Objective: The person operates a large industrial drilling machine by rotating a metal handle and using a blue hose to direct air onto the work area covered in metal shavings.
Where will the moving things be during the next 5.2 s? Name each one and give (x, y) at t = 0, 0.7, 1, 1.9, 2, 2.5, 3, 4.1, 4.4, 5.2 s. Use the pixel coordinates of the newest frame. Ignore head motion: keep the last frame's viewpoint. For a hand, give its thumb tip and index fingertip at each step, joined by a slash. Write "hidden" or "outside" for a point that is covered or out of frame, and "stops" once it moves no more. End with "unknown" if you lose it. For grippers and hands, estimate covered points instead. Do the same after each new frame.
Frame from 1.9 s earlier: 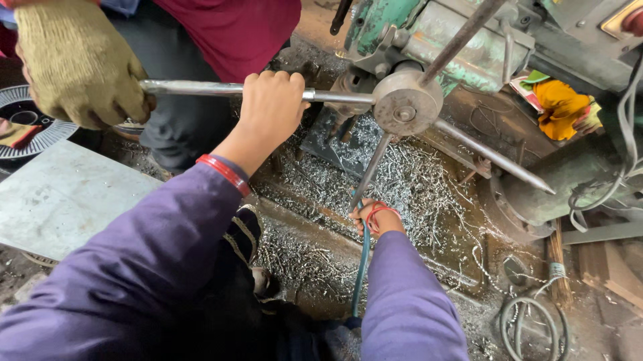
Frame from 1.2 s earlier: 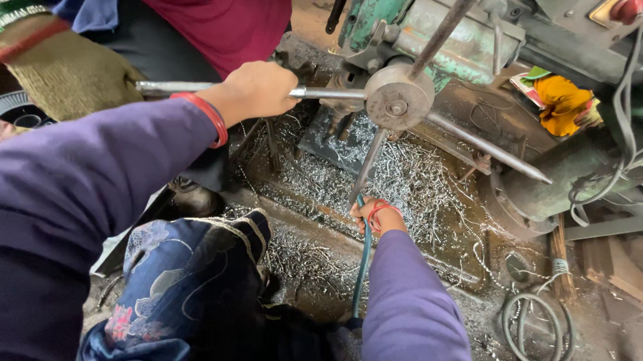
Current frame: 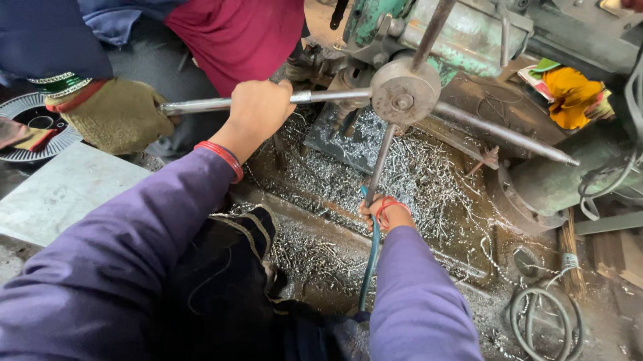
blue hose: (376, 237) (376, 238) (377, 237) (378, 238) (378, 239) (377, 239) (374, 241) (355, 245) (355, 244) (333, 240)
left hand: (292, 107)/(278, 99) (285, 104)/(274, 95) (286, 105)/(275, 96) (287, 106)/(276, 98) (286, 106)/(274, 99) (292, 115)/(275, 110) (287, 124)/(283, 124) stops
right hand: (360, 209)/(360, 212) (359, 211)/(361, 209) (360, 210)/(363, 208) (360, 212)/(362, 210) (361, 213)/(363, 211) (361, 216)/(361, 214) (360, 217)/(359, 216) (341, 225)/(341, 221) (342, 220)/(344, 220) (329, 190)/(327, 202)

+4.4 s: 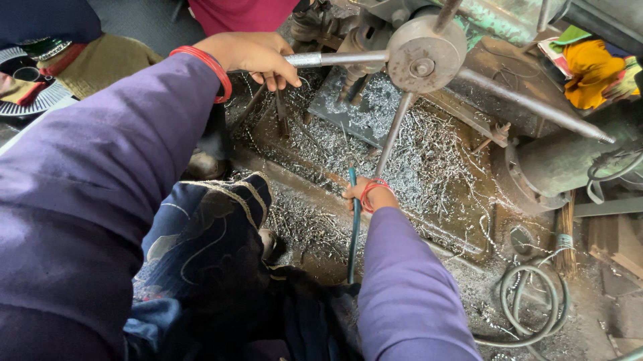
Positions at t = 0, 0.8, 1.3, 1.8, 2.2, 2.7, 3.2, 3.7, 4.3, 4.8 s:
blue hose: (357, 218) (333, 213) (331, 212) (331, 217) (333, 218) (332, 219) (331, 219) (333, 221) (338, 223) (340, 224)
left hand: (296, 84)/(290, 79) (296, 89)/(289, 83) (287, 101)/(297, 104) (271, 73)/(277, 66) (268, 60)/(269, 43) (269, 64)/(273, 52) (279, 76)/(281, 66) (284, 75)/(283, 66) (283, 72)/(284, 60) (281, 72)/(282, 58)
right hand: (344, 193)/(346, 193) (332, 162)/(330, 174) (329, 157)/(323, 171) (327, 158)/(323, 172) (326, 159)/(324, 174) (324, 159)/(323, 175) (323, 161)/(323, 176) (325, 163)/(324, 177) (327, 165)/(328, 178) (329, 167)/(330, 179)

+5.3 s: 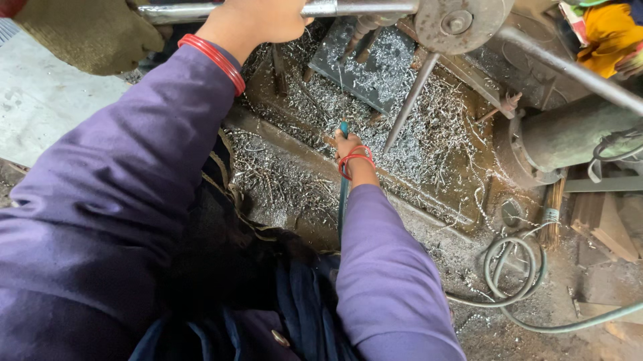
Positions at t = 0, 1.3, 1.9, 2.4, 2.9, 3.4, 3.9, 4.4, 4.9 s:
right hand: (337, 130)/(336, 143) (341, 125)/(339, 137) (343, 123)/(343, 136) (344, 122)/(343, 134) (348, 120)/(348, 126) (349, 119)/(350, 128) (342, 128)/(345, 138) stops

